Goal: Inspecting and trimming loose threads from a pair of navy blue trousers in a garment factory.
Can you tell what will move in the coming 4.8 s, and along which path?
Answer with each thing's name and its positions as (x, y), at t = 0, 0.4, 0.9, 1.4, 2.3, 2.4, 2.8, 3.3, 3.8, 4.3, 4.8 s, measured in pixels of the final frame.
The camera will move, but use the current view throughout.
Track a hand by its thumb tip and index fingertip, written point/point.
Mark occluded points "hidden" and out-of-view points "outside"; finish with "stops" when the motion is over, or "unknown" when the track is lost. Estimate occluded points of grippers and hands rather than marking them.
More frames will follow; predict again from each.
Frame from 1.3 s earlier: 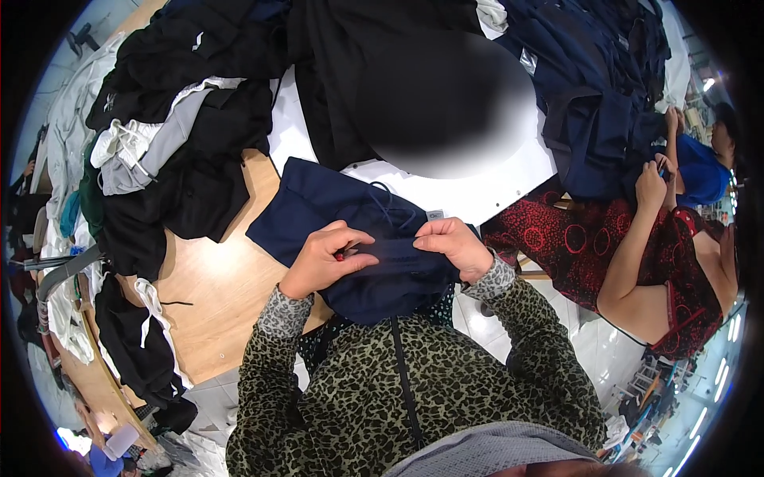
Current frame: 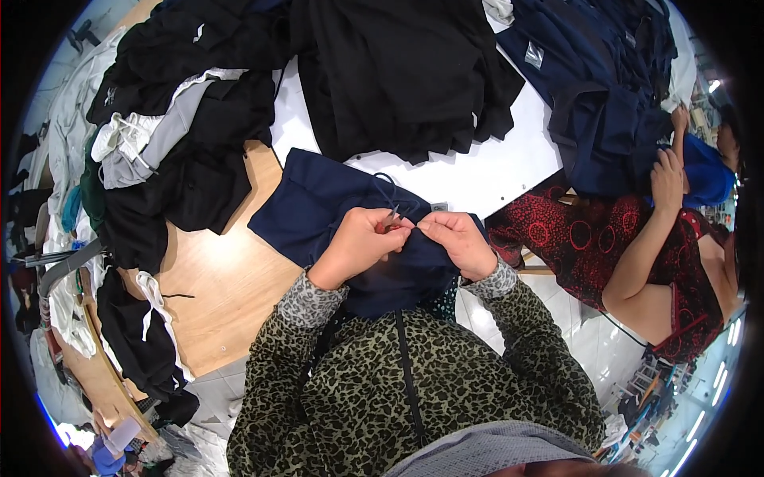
red thread snips: (390, 219) (392, 219) (377, 229) (371, 239) (372, 234) (369, 222) (370, 239) (402, 236) (398, 226) (392, 230) (390, 223)
left hand: (409, 232)/(405, 231) (408, 233)/(404, 231) (410, 257)/(408, 221) (403, 253)/(403, 234) (405, 245)/(400, 231) (405, 241)/(399, 229) (395, 235)/(399, 226) (408, 237)/(410, 226) (407, 232)/(403, 226) stops
right hand: (422, 224)/(412, 233) (424, 224)/(413, 232) (430, 232)/(419, 211) (422, 247)/(416, 226) (421, 254)/(422, 251) (425, 252)/(422, 248) (426, 238)/(411, 239) (420, 242)/(411, 242) (420, 238)/(410, 239) (429, 235)/(412, 239) (431, 234)/(414, 238)

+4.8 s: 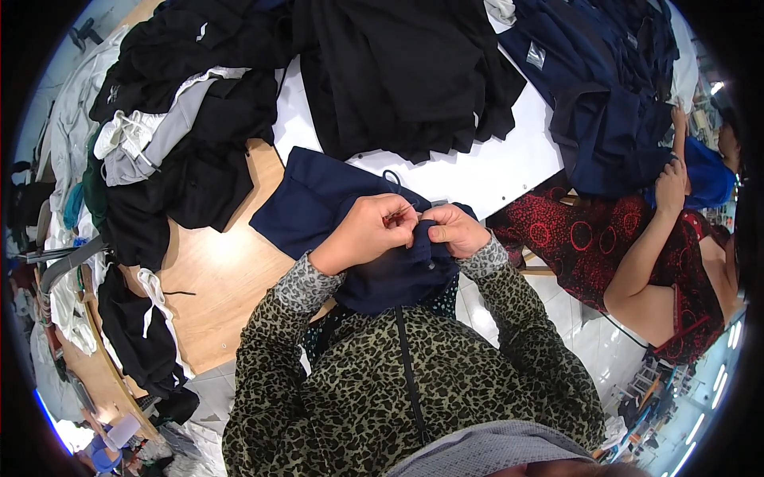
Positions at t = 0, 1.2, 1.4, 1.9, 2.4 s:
red thread snips: (392, 221) (385, 223) (375, 225) (373, 223) (369, 220)
left hand: (411, 226)/(408, 227) (413, 256)/(421, 207) (408, 252)/(413, 213) (402, 244)/(407, 228) (401, 230)/(401, 220)
right hand: (432, 231)/(415, 236) (438, 200)/(427, 199) (438, 225)/(426, 210) (423, 242)/(420, 223) (409, 233)/(410, 215)

